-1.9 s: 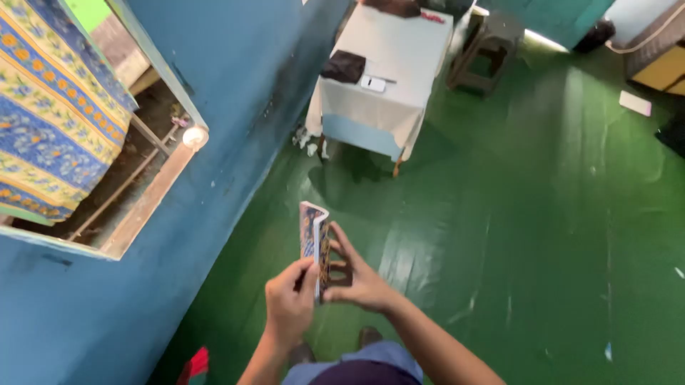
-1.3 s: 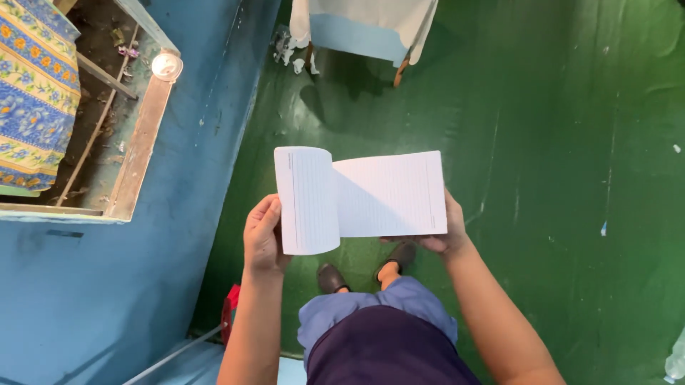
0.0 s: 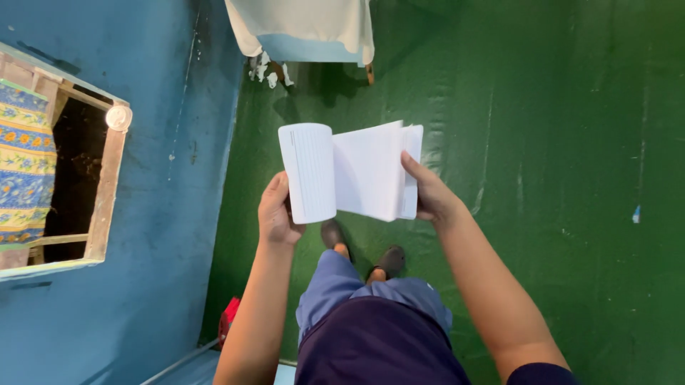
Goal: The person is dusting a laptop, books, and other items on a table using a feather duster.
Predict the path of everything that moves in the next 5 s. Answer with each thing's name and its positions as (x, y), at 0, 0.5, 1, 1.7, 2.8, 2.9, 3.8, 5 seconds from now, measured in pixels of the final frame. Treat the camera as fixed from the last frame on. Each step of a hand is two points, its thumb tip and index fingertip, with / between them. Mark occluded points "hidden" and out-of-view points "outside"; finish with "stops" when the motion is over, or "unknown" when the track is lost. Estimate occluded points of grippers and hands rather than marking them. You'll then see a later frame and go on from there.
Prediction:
batik-patterned notebook: (348, 172) (473, 100) outside outside outside outside outside outside
left hand: (282, 175)/(298, 174) (400, 118)/(410, 121) (396, 36)/(408, 43) outside outside outside outside outside
right hand: (405, 153)/(378, 158) (486, 103)/(432, 103) (462, 22)/(426, 35) outside outside outside outside outside

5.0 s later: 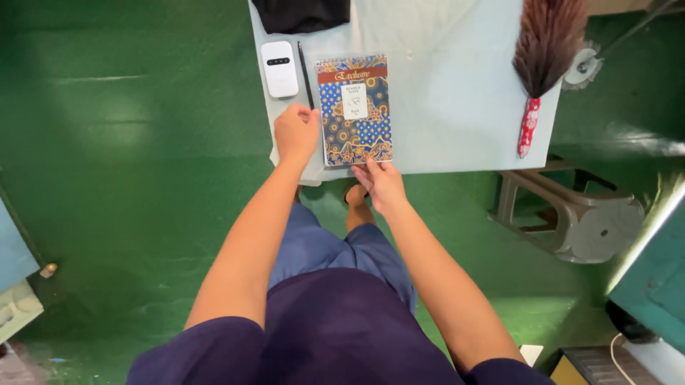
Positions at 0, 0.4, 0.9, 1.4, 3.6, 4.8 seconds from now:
batik-patterned notebook: (355, 110) (355, 111) (305, 136) stops
black pen: (305, 75) (307, 79) (347, 100) (388, 94) (431, 136) (352, 135)
small white device with black stripe: (279, 68) (279, 68) (279, 68) (294, 56) (406, 9) (297, 48)
brown feather duster with red handle: (547, 51) (547, 51) (547, 51) (547, 51) (547, 51) (595, 54)
left hand: (315, 112)/(307, 111) (314, 115)/(308, 123) (342, 138)/(334, 140) (309, 78)/(276, 35) (388, 7)/(390, 5) (367, 227)/(377, 207)
right hand: (371, 161)/(365, 159) (371, 159)/(365, 156) (347, 131)/(352, 124) (392, 111)/(395, 108) (423, 159)/(430, 150) (532, 143)/(555, 132)

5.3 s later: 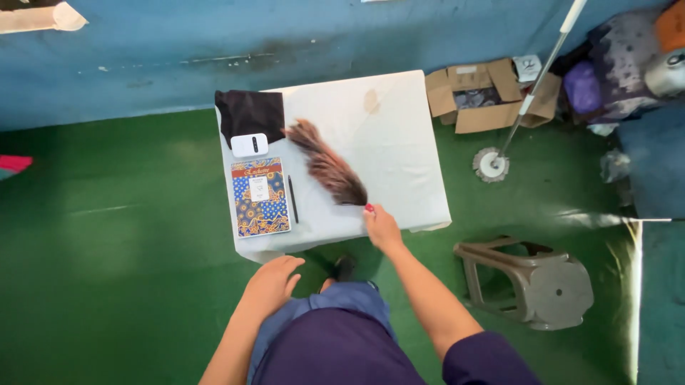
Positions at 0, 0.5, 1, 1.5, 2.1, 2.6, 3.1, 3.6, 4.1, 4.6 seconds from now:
brown feather duster with red handle: (334, 171) (349, 227) (351, 240) (354, 165) (414, 118) (413, 152) (318, 223) (318, 223) hidden hidden
left hand: (299, 277)/(302, 262) (285, 315)/(290, 295) (288, 332)/(292, 312) (308, 282)/(310, 266) (329, 259)/(327, 244) (317, 278)/(318, 261) outside outside outside outside
right hand: (366, 210)/(371, 208) (379, 263)/(386, 261) (393, 276)/(403, 275) (388, 199)/(395, 198) (405, 169)/(408, 174) (419, 202)/(430, 197) (152, 281)/(134, 266) outside outside outside

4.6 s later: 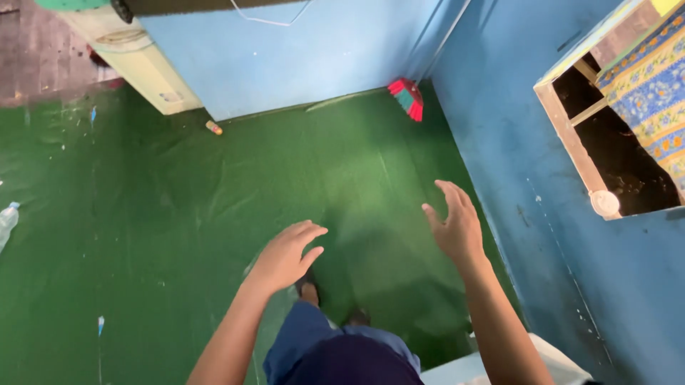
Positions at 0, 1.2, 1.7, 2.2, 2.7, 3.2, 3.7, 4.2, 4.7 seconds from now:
blue book with cartoon cat cover: hidden hidden outside outside outside outside outside (394, 56) (317, 187)
left hand: (321, 250)/(324, 230) (295, 115)/(301, 104) (322, 45)/(327, 34) outside outside outside outside (388, 11)/(399, 10) (329, 152)/(337, 162)
right hand: (427, 205)/(441, 179) (387, 72)/(402, 50) (409, 7)/outside outside outside outside outside (376, 54)/(390, 60) (296, 192)/(304, 198)

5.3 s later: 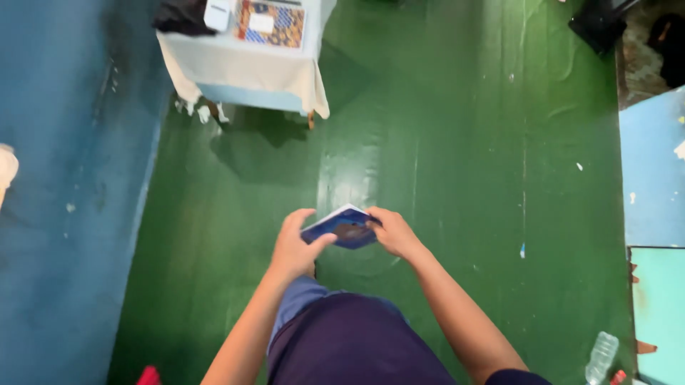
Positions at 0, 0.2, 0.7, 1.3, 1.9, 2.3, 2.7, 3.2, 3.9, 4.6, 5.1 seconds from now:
brown feather duster with red handle: hidden hidden hidden hidden outside outside outside outside (273, 1) outside outside
blue book with cartoon cat cover: (342, 228) (364, 193) (397, 120) (424, 44) outside outside outside outside (273, 23) outside outside
left hand: (328, 236)/(306, 209) (359, 200)/(346, 170) (387, 99)/(391, 95) (424, 18)/(422, 17) outside outside outside outside outside outside outside
right hand: (367, 224)/(361, 217) (384, 185)/(379, 180) (430, 102)/(436, 89) (464, 21)/(461, 12) outside outside outside outside outside outside outside

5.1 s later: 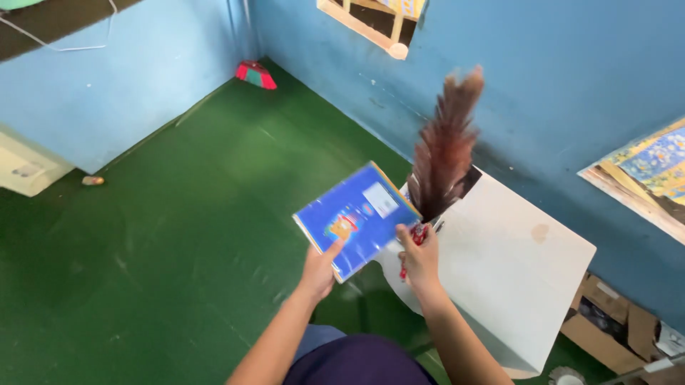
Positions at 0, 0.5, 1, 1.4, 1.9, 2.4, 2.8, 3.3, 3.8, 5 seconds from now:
brown feather duster with red handle: (444, 158) (345, 220) (398, 221) (454, 234) (453, 221) (393, 192) (339, 168) (321, 160) (387, 118) (294, 215)
blue book with cartoon cat cover: (356, 220) (355, 191) (416, 185) (433, 188) (434, 186) (354, 171) (281, 173) (263, 169) (321, 192) (262, 164)
left hand: (340, 241)/(340, 226) (343, 219)/(340, 207) (396, 201)/(398, 194) (408, 188)/(420, 190) (406, 185)/(418, 186) (334, 177)/(346, 175) (264, 183)/(274, 178) (251, 179)/(262, 177) (287, 225)/(295, 199) (246, 192)/(238, 179)
right hand: (397, 228)/(404, 221) (409, 279)/(413, 276) (438, 297)/(441, 297) (440, 307)/(440, 310) (439, 291)/(440, 294) (397, 257)/(401, 258) (348, 233)/(353, 237) (330, 225)/(336, 224) (362, 180)/(343, 195) (333, 255)/(341, 252)

